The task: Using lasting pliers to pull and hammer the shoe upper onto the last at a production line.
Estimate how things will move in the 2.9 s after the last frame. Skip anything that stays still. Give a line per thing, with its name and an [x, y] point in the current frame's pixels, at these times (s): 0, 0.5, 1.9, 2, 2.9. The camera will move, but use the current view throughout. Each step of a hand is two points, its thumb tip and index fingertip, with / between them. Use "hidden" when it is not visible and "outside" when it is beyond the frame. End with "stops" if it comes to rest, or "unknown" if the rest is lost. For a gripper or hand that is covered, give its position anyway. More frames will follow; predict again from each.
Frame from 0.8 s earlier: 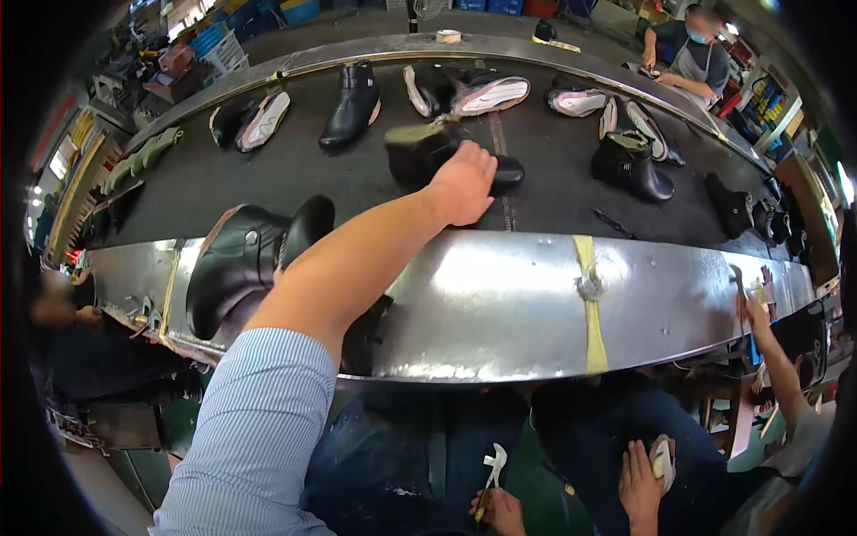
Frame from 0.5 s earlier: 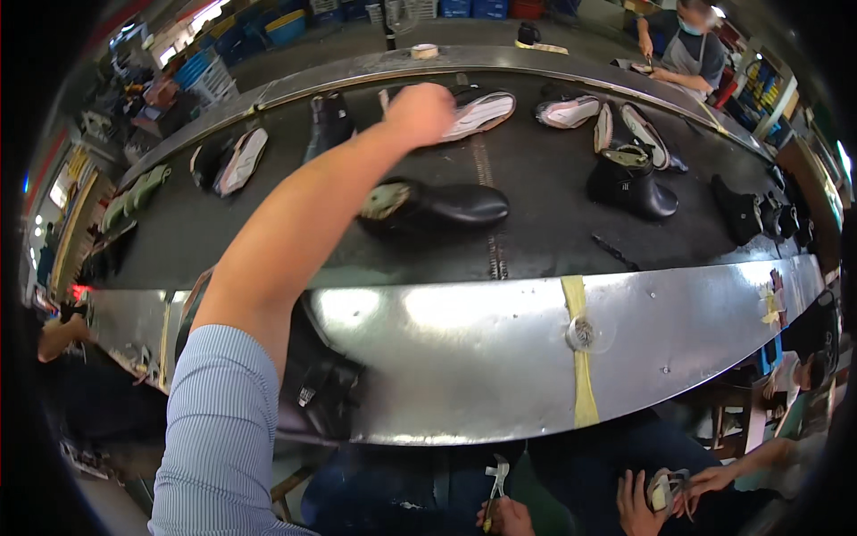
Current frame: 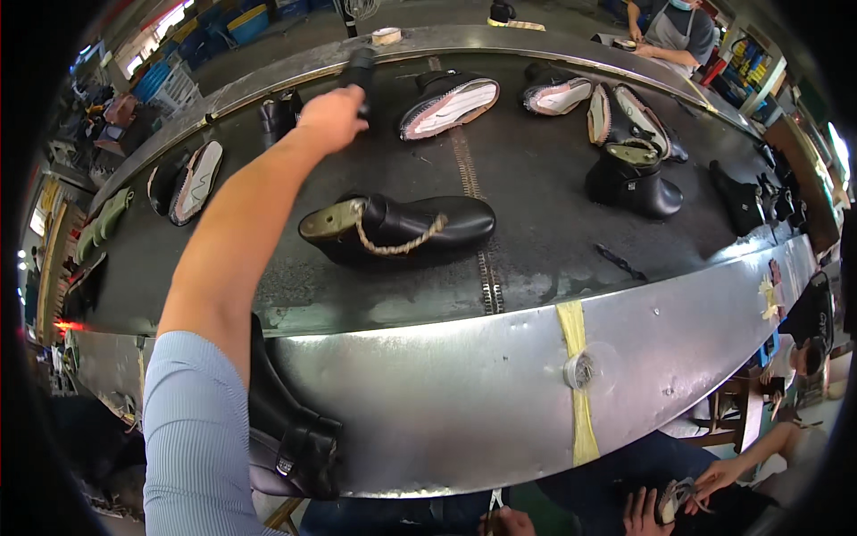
black boot on last with white insole: [356, 83] [122, 383] outside outside outside
lasting pliers with yellow handles: [495, 511] [476, 520] outside outside outside
left hand: [359, 122]/[354, 105] [133, 474]/[144, 379] outside outside outside/[383, 519]
right hand: [510, 503]/[486, 518] [481, 523]/[463, 529] outside outside outside

